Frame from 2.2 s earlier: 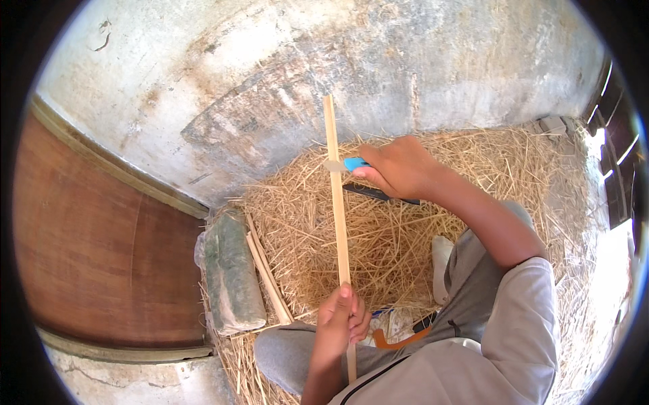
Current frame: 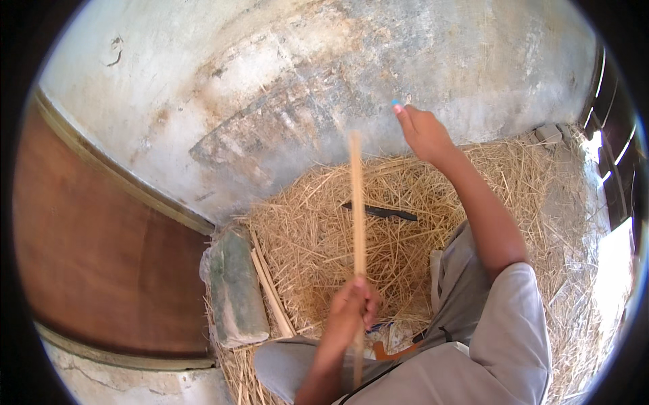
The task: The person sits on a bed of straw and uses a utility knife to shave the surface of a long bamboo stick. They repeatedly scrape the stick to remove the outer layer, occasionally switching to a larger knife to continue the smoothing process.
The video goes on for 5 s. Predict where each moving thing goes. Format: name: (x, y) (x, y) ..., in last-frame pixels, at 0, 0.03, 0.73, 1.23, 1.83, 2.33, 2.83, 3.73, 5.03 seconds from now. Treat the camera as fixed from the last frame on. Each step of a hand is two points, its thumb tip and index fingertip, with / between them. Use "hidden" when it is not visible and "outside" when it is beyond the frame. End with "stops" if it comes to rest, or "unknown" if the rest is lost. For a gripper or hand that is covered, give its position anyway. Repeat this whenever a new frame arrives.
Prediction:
long bamboo strip: (360, 258) (354, 258) (394, 252) (359, 257) (350, 259) (369, 264) (360, 263) (341, 257) (339, 260)
blue utility knife: (401, 110) (395, 114) (415, 104) (377, 152) (366, 162) (415, 110) (374, 175) (365, 175) (348, 219)
left hand: (360, 275)/(370, 296) (352, 271)/(362, 293) (391, 292)/(387, 303) (367, 262)/(361, 276) (360, 270)/(354, 278) (373, 283)/(363, 291) (366, 272)/(360, 282) (349, 263)/(351, 282) (350, 267)/(353, 283)
right hand: (396, 106)/(406, 123) (393, 114)/(402, 132) (412, 103)/(424, 117) (373, 154)/(391, 161) (363, 166)/(381, 170) (410, 106)/(424, 120) (366, 175)/(388, 179) (359, 175)/(379, 186) (346, 215)/(365, 210)

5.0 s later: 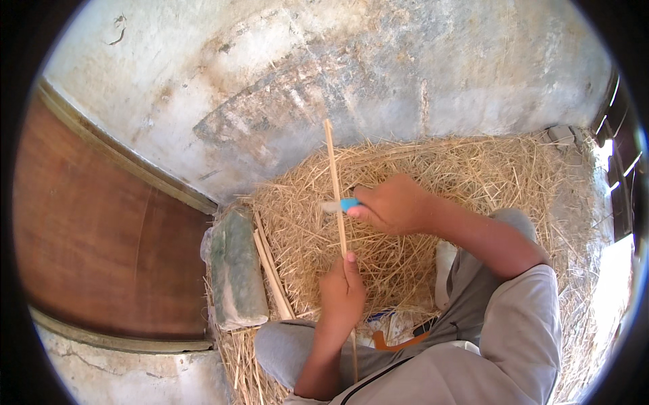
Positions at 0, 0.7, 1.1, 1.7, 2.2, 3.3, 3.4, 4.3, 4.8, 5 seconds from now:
long bamboo strip: (343, 248) (360, 251) (360, 246) (417, 210) (338, 209) (391, 213) (381, 209) (332, 216) (331, 214) (381, 215)
blue utility knife: (354, 206) (389, 162) (379, 161) (446, 89) (356, 189) (400, 81) (395, 90) (347, 182) (344, 178) (392, 102)
left hand: (355, 257)/(356, 273) (371, 250)/(366, 262) (373, 244)/(374, 256) (404, 275)/(411, 279) (338, 238)/(352, 255) (387, 260)/(394, 281) (378, 257)/(385, 279) (334, 239)/(350, 259) (334, 236)/(349, 257) (381, 251)/(386, 270)
right hand: (353, 201)/(373, 196) (365, 140)/(378, 165) (356, 170)/(371, 174) (427, 71)/(434, 87) (357, 195)/(365, 189) (400, 90)/(401, 97) (390, 97)/(391, 104) (335, 166)/(352, 172) (335, 157)/(352, 164) (396, 108)/(400, 117)

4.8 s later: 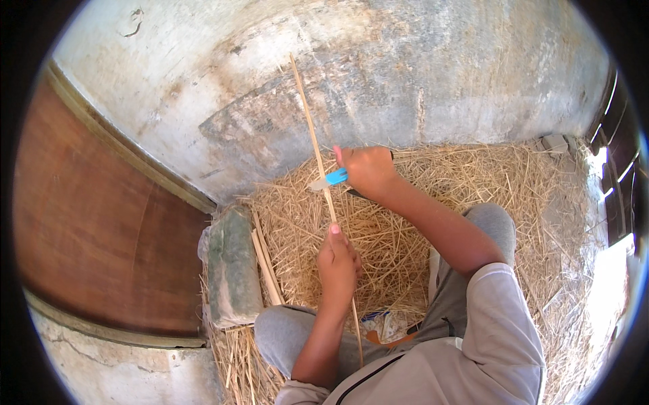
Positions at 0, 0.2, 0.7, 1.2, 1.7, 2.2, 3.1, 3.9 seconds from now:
long bamboo strip: (331, 207) (377, 209) (333, 196) (302, 199) (343, 195) (312, 198) (308, 199) (304, 205)
blue utility knife: (344, 175) (390, 108) (342, 143) (318, 169) (349, 110) (323, 158) (322, 172) (318, 179)
left hand: (333, 227)/(347, 248) (377, 243)/(381, 263) (338, 222)/(348, 236) (307, 216)/(319, 230) (347, 222)/(358, 237) (319, 218)/(330, 235) (312, 217)/(326, 235) (311, 223)/(322, 240)
right hand: (336, 156)/(351, 163) (394, 113)/(397, 122) (336, 144)/(342, 145) (309, 163)/(324, 165) (343, 106)/(352, 119) (312, 147)/(330, 154) (315, 164)/(330, 170) (310, 168)/(325, 178)

